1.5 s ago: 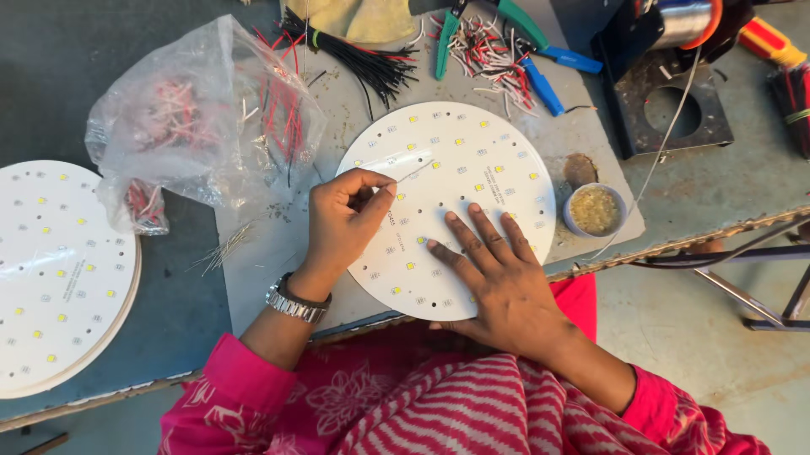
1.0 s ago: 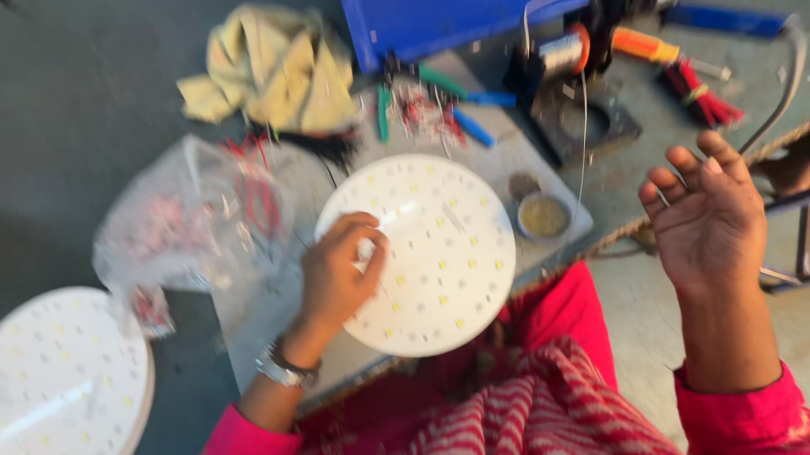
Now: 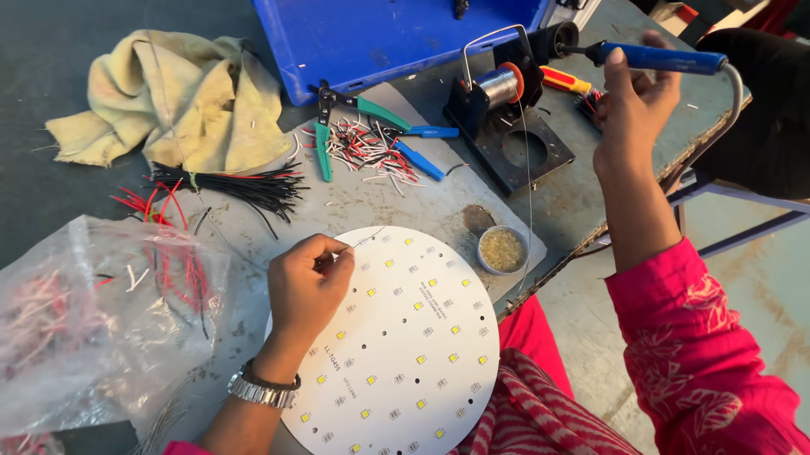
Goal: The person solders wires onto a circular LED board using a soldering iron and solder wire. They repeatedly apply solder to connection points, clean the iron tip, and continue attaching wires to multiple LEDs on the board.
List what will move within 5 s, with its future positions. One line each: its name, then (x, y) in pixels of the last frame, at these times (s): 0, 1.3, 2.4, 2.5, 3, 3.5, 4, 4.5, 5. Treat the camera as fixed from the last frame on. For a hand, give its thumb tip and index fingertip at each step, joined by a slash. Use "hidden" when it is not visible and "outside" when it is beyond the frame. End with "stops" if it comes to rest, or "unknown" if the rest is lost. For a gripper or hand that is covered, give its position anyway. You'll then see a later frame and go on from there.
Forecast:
blue soldering iron: (639, 57) (495, 193) (495, 201) (491, 199) (477, 203) (490, 195) (450, 194) (438, 192) (437, 191)
length of solder wire: (335, 255) (350, 257) (351, 257) (352, 256) (353, 257) (347, 260) (349, 261) (353, 259) (354, 257)
left hand: (350, 252)/(344, 254) (381, 259)/(371, 265) (381, 256)/(373, 262) (382, 257)/(374, 262) (383, 256)/(376, 259) (366, 252)/(356, 257) stops
right hand: (618, 55)/(646, 40) (484, 189)/(491, 189) (485, 197)/(492, 197) (483, 194)/(490, 193) (469, 199)/(478, 197) (480, 189)/(490, 189) (441, 193)/(449, 192) (430, 190)/(440, 189) (430, 190)/(440, 189)

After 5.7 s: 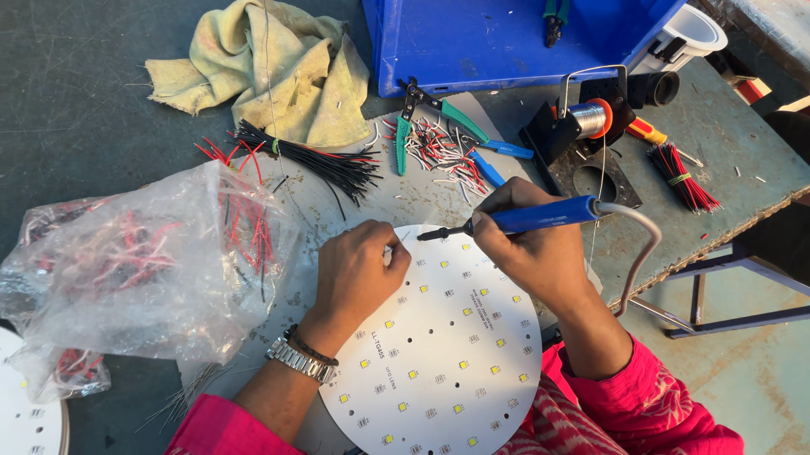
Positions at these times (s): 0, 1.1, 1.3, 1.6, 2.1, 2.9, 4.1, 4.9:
blue soldering iron: (513, 221) (479, 212) (476, 210) (473, 204) (485, 205) (485, 206) (455, 216) (470, 225)
length of solder wire: (386, 255) (347, 262) (347, 262) (347, 261) (335, 257) (336, 261) (326, 260) (317, 279)
left hand: (400, 245)/(392, 248) (360, 261)/(352, 261) (361, 260)/(354, 260) (362, 257)/(353, 257) (348, 260)/(341, 257) (351, 262)/(340, 259) (338, 261)/(330, 262) (323, 289)/(313, 281)
right hand: (479, 218)/(484, 216) (449, 209)/(455, 210) (446, 206)/(454, 208) (445, 201)/(452, 204) (451, 202)/(458, 202) (452, 204)/(458, 203) (425, 218)/(431, 217) (439, 225)/(444, 224)

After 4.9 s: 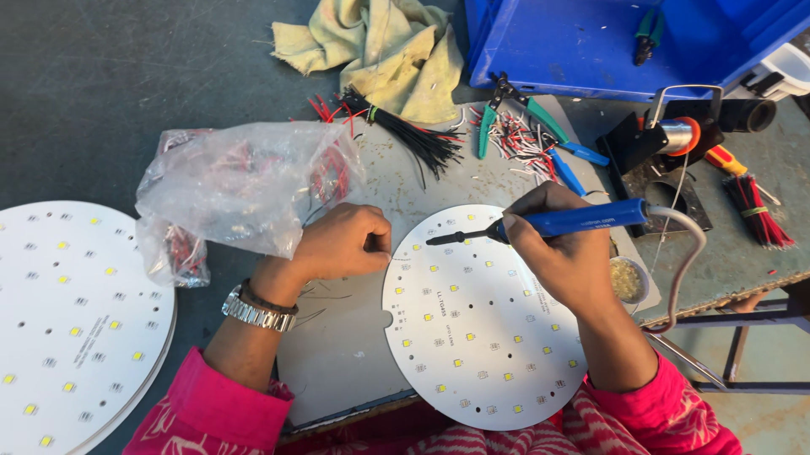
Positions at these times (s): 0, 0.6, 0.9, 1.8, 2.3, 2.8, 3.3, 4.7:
blue soldering iron: (542, 225) (514, 241) (515, 243) (526, 240) (578, 239) (548, 240) (544, 243) (553, 255)
length of solder wire: (380, 253) (380, 255) (380, 255) (378, 251) (413, 250) (409, 258) (407, 255) (402, 246)
left hand: (384, 263)/(375, 255) (381, 264)/(374, 257) (380, 264)/(374, 258) (379, 257)/(372, 252) (421, 255)/(415, 250) (417, 261)/(410, 257) (416, 256)/(410, 253) (410, 248)/(399, 246)
right hand: (511, 220)/(516, 220) (483, 241)/(488, 238) (484, 241)/(488, 237) (494, 236)/(499, 234) (548, 230)/(551, 230) (520, 236)/(524, 235) (514, 238)/(519, 235) (530, 258)/(530, 227)

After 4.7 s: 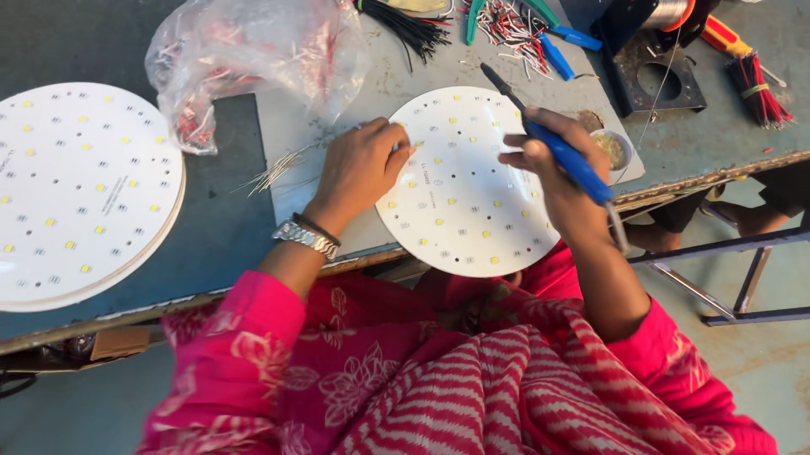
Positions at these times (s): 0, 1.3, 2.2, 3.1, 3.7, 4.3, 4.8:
blue soldering iron: (551, 139) (464, 146) (490, 127) (506, 123) (590, 85) (603, 107) (553, 101)
round white LED board: (468, 182) (459, 188) (458, 187) (463, 187) (466, 198) stops
length of solder wire: (405, 147) (383, 125) (457, 89) (442, 113) (456, 129) (429, 144) (424, 150)
left hand: (412, 149)/(402, 147) (392, 122)/(383, 125) (462, 86)/(448, 91) (445, 116)/(437, 115) (450, 135)/(443, 134) (437, 144)/(433, 140) (433, 152)/(429, 149)
right hand: (528, 142)/(529, 114) (448, 190)/(451, 137) (467, 176)/(475, 119) (480, 172)/(490, 112) (573, 100)/(592, 63) (584, 94)/(581, 102) (529, 93)/(532, 99)

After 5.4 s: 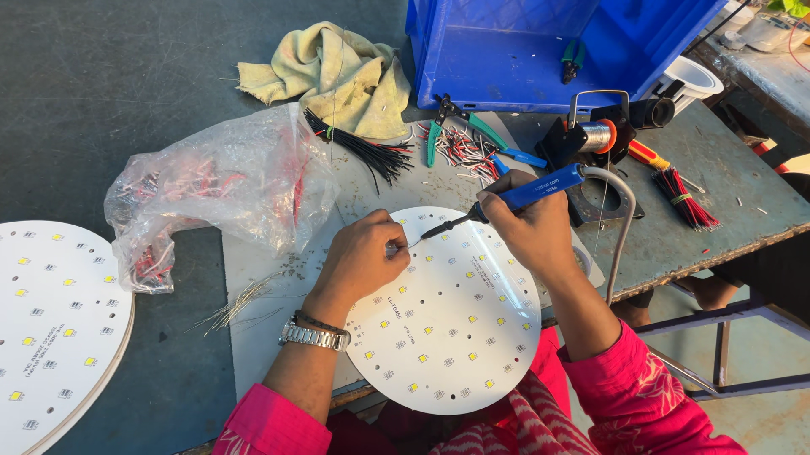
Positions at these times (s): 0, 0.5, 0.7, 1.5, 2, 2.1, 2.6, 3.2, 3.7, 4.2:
blue soldering iron: (506, 202) (504, 203) (505, 204) (544, 208) (560, 200) (548, 197) (566, 202) (551, 211) (546, 215) (556, 213)
length of solder wire: (396, 250) (396, 248) (390, 243) (368, 224) (408, 220) (407, 224) (437, 250) (439, 250) (441, 250) (431, 248)
left hand: (405, 252)/(400, 250) (405, 249)/(400, 247) (399, 245)/(394, 240) (381, 224)/(373, 224) (411, 220)/(408, 219) (409, 223)/(407, 221) (442, 251)/(437, 249) (444, 251)/(439, 248) (446, 251)/(441, 248) (434, 252)/(430, 246)
right hand: (484, 197)/(488, 203) (481, 200)/(485, 203) (481, 200)/(487, 205) (519, 197)/(521, 205) (539, 187)/(541, 194) (526, 190)/(529, 196) (543, 196)/(546, 199) (529, 206)/(530, 204) (525, 213)/(528, 211) (533, 209)/(535, 206)

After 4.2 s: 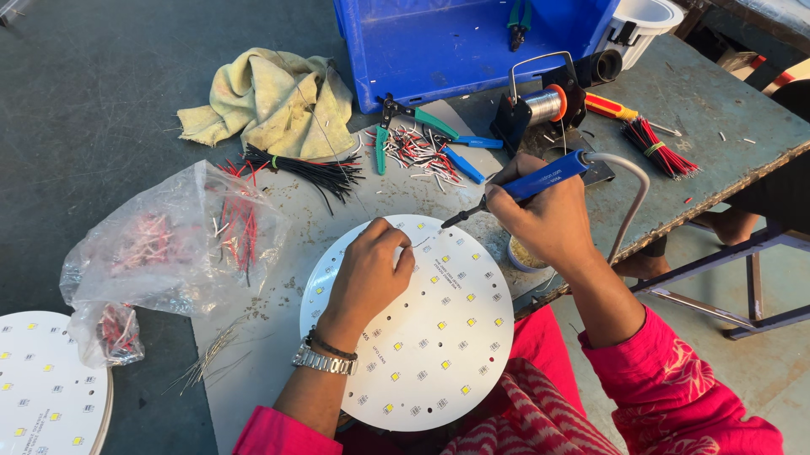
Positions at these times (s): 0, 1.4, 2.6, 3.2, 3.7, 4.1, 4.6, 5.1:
blue soldering iron: (519, 191) (508, 207) (505, 209) (507, 210) (513, 208) (512, 216) (503, 229) (504, 227)
length of solder wire: (406, 250) (399, 261) (381, 255) (384, 270) stops
left hand: (410, 253)/(406, 248) (404, 260)/(403, 259) (390, 255)/(387, 252) (392, 271)/(391, 267) (392, 270)/(391, 267) (394, 273)/(393, 269) stops
right hand: (495, 192)/(498, 188) (484, 210)/(486, 204) (481, 212)/(483, 207) (482, 213)/(486, 209) (486, 210)/(490, 207) (484, 217)/(489, 216) (476, 231)/(479, 231) (476, 230)/(482, 230)

